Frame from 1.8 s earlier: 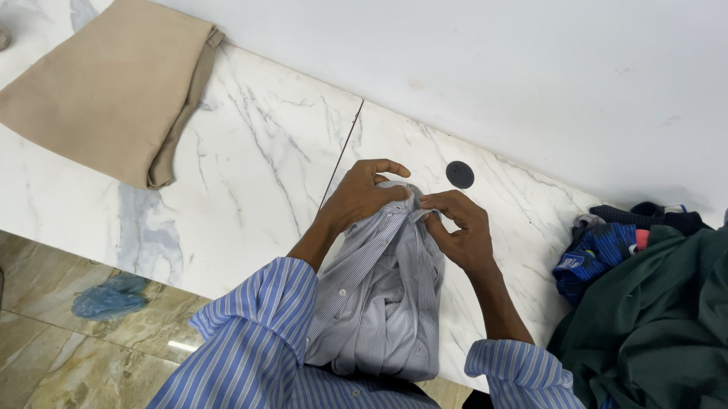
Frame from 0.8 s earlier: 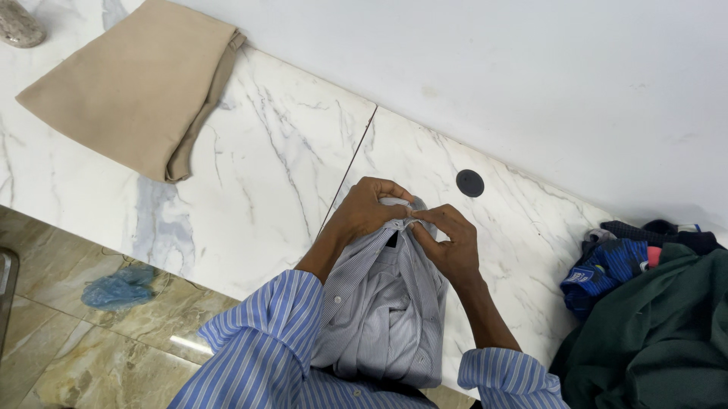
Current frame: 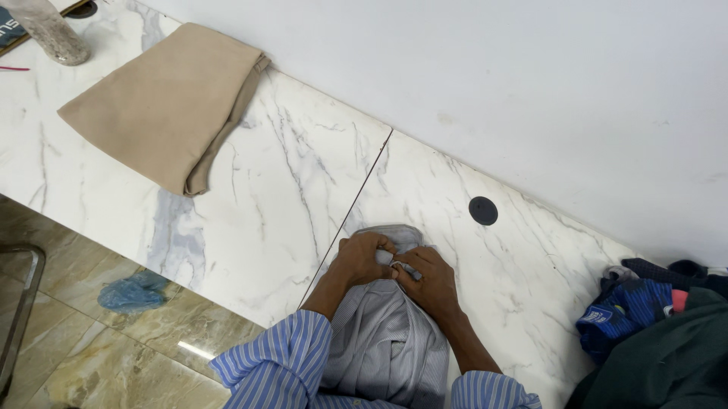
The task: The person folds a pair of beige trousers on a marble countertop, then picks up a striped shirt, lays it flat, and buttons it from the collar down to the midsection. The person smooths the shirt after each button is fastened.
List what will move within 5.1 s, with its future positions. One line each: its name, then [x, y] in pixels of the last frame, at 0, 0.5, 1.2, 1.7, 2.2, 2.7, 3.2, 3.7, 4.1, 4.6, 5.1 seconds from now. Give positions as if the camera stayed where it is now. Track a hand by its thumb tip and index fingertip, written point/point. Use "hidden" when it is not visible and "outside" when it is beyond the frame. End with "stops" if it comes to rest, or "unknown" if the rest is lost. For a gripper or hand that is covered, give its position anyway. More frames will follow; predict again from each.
left hand: [394, 278]/[392, 253] [392, 274]/[390, 253] [391, 274]/[390, 254] [392, 275]/[390, 255] [391, 274]/[390, 256] [391, 274]/[390, 256] [395, 271]/[390, 253] [393, 244]/[393, 238] [408, 228]/[407, 219] [435, 204]/[442, 197] [435, 221]/[438, 214]
right hand: [395, 269]/[399, 260] [395, 266]/[398, 257] [395, 267]/[397, 258] [394, 268]/[396, 257] [395, 268]/[396, 258] [396, 268]/[396, 258] [397, 266]/[397, 258] [396, 262]/[396, 254] [416, 241]/[418, 230] [440, 227]/[442, 214] [444, 231]/[443, 221]

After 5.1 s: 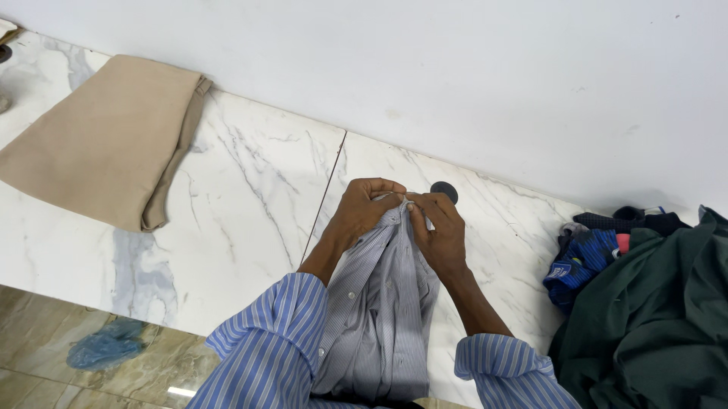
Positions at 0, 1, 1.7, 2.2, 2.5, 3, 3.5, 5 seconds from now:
left hand: [402, 199]/[403, 193] [403, 221]/[396, 203] [396, 225]/[385, 207] [394, 237]/[399, 224] [394, 246]/[392, 234] [396, 249]/[391, 237] [393, 245]/[391, 219] [340, 246]/[334, 197]
right hand: [412, 206]/[409, 196] [406, 214]/[405, 209] [408, 213]/[408, 218] [403, 227]/[405, 235] [399, 234]/[398, 238] [395, 238]/[396, 241] [398, 231]/[399, 236] [457, 225]/[471, 233]

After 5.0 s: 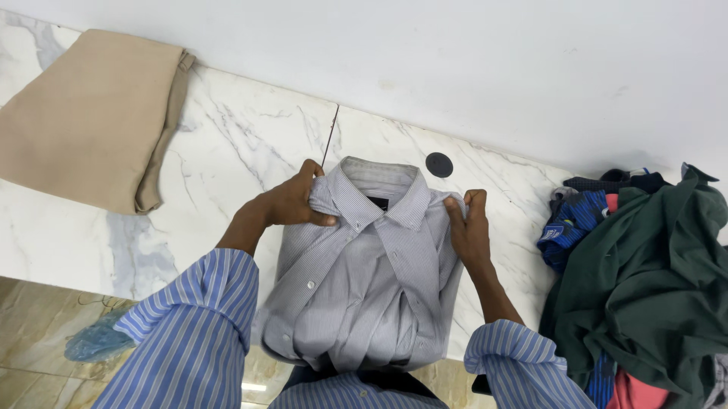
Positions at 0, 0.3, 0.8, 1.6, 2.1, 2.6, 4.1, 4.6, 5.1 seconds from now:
grey striped button-up shirt: [364, 273] [370, 267] [385, 254] [378, 276] [366, 286] [357, 291] [352, 283] [354, 285] [360, 281]
left hand: [333, 226]/[324, 175] [342, 226]/[350, 151] [376, 162]/[377, 125] [358, 230]/[347, 219] [321, 229]/[317, 206] [309, 233]/[294, 242] [325, 234]/[342, 230] [384, 235]/[397, 223] [395, 236]/[405, 220]
right hand: [450, 198]/[464, 206] [466, 187]/[489, 194] [495, 172]/[515, 185] [440, 240]/[445, 233] [368, 258]/[366, 230] [349, 274]/[327, 251] [398, 251]/[400, 237] [395, 250]/[405, 228] [394, 248]/[404, 225]

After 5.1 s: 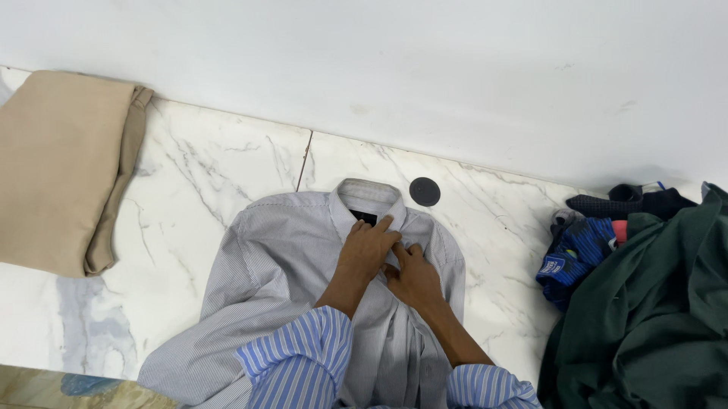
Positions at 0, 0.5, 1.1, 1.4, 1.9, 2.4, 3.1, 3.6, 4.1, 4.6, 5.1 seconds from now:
left hand: [384, 255]/[394, 237] [387, 245]/[388, 235] [387, 248]/[383, 244] [385, 238]/[382, 234] [382, 245]/[381, 243] [387, 254]/[383, 252] [388, 255]/[382, 254] [383, 260]/[381, 252] [379, 258]/[382, 253] [383, 252]/[381, 249] [379, 247]/[374, 246]
right hand: [384, 268]/[394, 241] [386, 255]/[391, 245] [379, 258]/[390, 256] [384, 251]/[390, 245] [382, 253]/[386, 248] [386, 253]/[390, 252] [384, 256]/[391, 255] [381, 257]/[385, 257] [381, 256]/[389, 249] [387, 255]/[388, 251] [374, 261]/[383, 252]

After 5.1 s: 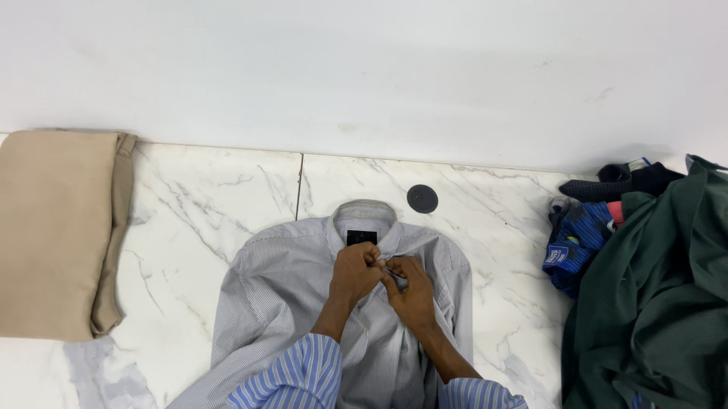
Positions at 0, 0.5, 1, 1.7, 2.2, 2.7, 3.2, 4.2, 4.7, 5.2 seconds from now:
right hand: [378, 276]/[386, 265] [384, 276]/[384, 268] [387, 271]/[389, 266] [387, 274]/[389, 265] [385, 275]/[393, 270] [390, 270]/[401, 270] [389, 270]/[403, 271] [384, 274]/[387, 266] [385, 274]/[389, 266] [379, 276]/[387, 259]

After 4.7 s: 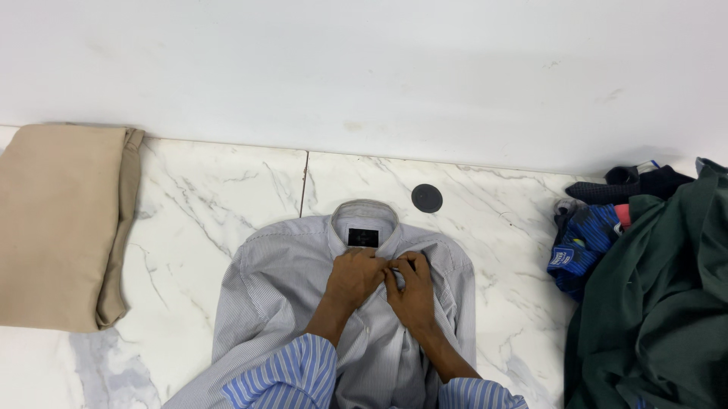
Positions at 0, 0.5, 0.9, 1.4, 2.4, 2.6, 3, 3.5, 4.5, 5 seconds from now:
left hand: [384, 269]/[383, 265] [378, 269]/[385, 262] [366, 271]/[362, 257] [327, 275]/[323, 260] [332, 294]/[351, 263] [338, 297]/[345, 261] [347, 265]/[350, 257] [352, 260]/[348, 259] [354, 261]/[352, 260] [350, 262]/[347, 249]
right hand: [387, 272]/[390, 265] [380, 274]/[388, 258] [383, 267]/[382, 261] [385, 267]/[390, 262] [354, 267]/[351, 253] [352, 264]/[351, 253] [356, 258]/[358, 252] [357, 259]/[359, 255] [359, 265]/[357, 256] [360, 273]/[354, 259]

